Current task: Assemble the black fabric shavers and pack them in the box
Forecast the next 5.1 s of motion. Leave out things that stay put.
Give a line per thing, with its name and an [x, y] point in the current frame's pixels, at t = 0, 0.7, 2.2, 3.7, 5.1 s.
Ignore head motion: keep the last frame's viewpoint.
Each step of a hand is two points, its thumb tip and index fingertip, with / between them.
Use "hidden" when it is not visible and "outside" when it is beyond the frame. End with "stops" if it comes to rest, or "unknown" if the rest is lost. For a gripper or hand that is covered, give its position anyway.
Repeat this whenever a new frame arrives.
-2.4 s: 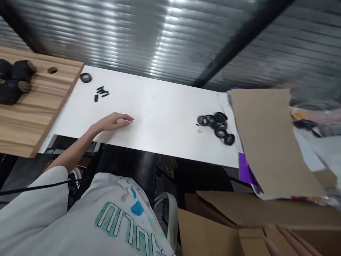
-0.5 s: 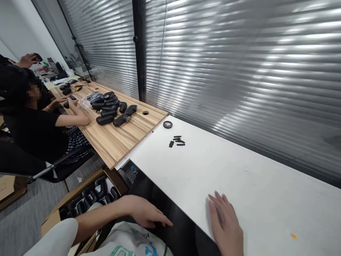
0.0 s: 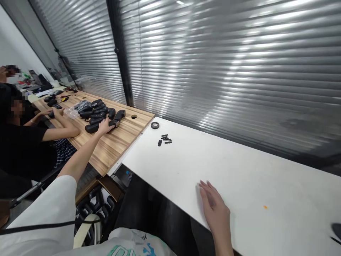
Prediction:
black fabric shaver: [111, 125] [153, 153] [119, 155] [152, 180] [147, 178]
left hand: [117, 125]/[113, 119] [152, 152]/[151, 148] [106, 145]/[123, 150] [143, 164]/[145, 160] [141, 183]/[142, 158]
right hand: [200, 190]/[197, 186] [194, 188]/[191, 185] [195, 190]/[190, 188] [148, 189]/[153, 173] [210, 180]/[202, 196]

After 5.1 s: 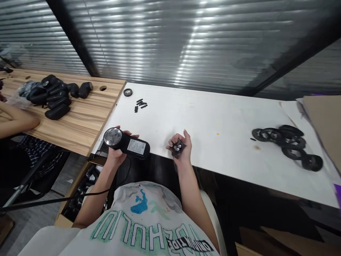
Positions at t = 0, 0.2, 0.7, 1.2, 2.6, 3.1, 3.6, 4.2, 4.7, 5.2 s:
black fabric shaver: [128, 144] [128, 144] [128, 142] [132, 147] [147, 150] [147, 157] [147, 161] [160, 150] [162, 159] [158, 158]
left hand: [122, 150]/[121, 128] [122, 148]/[121, 123] [113, 138]/[129, 126] [117, 139]/[136, 129] [147, 161]/[134, 143] [155, 171]/[144, 145] [157, 177]/[151, 142] [162, 159]/[160, 143] [156, 162]/[166, 152] [154, 163]/[156, 150]
right hand: [182, 127]/[178, 142] [175, 133]/[173, 141] [177, 136]/[173, 138] [175, 133]/[174, 139] [162, 138]/[165, 149] [154, 141]/[154, 147] [156, 140]/[155, 148] [172, 142]/[169, 139] [177, 132]/[167, 149] [193, 132]/[182, 149]

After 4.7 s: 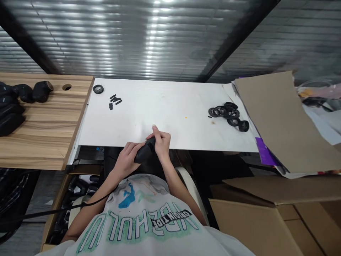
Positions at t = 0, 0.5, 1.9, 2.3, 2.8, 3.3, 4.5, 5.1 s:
black fabric shaver: [145, 151] [141, 150] [139, 149] [130, 144] [135, 138] [143, 139] [138, 119] [149, 95]
left hand: [140, 155]/[147, 143] [138, 157]/[138, 143] [137, 157]/[138, 142] [131, 153]/[124, 132] [139, 141]/[133, 125] [147, 141]/[142, 125] [143, 112]/[139, 112] [151, 91]/[150, 87]
right hand: [154, 123]/[148, 140] [166, 120]/[160, 137] [139, 137]/[143, 139] [131, 144]/[133, 135] [132, 146]/[131, 136] [137, 149]/[137, 139] unknown

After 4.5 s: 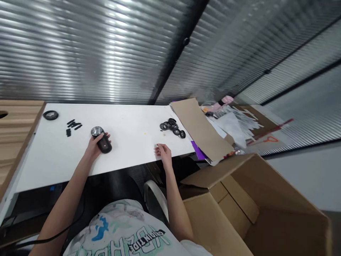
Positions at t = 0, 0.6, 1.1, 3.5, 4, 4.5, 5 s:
black fabric shaver: [101, 140] [111, 116] [111, 118] [112, 125] stops
left hand: [106, 133]/[102, 133] [112, 113]/[111, 109] [104, 104]/[111, 108] [114, 114]/[115, 118] [113, 114]/[115, 120] [113, 114]/[115, 119] [111, 112]/[115, 117]

